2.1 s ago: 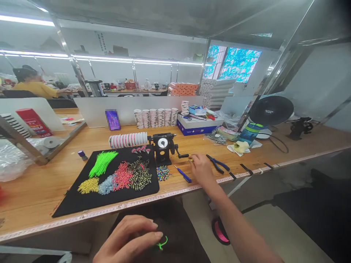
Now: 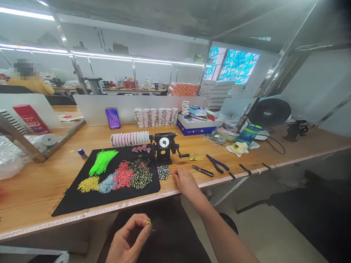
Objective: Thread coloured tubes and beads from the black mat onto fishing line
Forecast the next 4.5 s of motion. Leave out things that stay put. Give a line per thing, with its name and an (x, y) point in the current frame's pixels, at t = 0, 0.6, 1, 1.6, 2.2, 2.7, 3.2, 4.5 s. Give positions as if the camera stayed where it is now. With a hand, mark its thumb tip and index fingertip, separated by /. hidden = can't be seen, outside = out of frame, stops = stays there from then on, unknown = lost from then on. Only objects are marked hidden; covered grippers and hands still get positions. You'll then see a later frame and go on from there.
green tube piece on fishing line: (150, 224) (150, 222) (153, 223) (153, 224) (152, 222) (151, 216) (148, 199) (138, 138)
left hand: (150, 224)/(147, 233) (150, 222)/(149, 231) (154, 223)/(152, 232) (154, 223)/(151, 233) (154, 222)/(151, 231) (151, 218)/(152, 229) (148, 203)/(150, 208) (138, 142)/(137, 144)
right hand: (176, 174)/(174, 175) (176, 172)/(175, 173) (176, 172)/(176, 173) (173, 171)/(173, 172) (171, 179)/(170, 181) (152, 213)/(151, 214) (151, 191)/(149, 198) (137, 136)/(139, 133)

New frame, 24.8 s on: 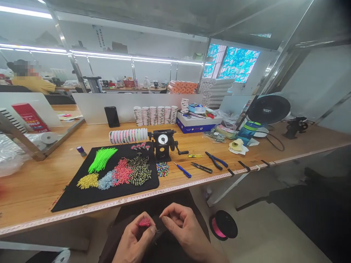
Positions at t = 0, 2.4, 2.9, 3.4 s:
bunch of pink beads on line: (144, 223) hidden hidden (143, 212)

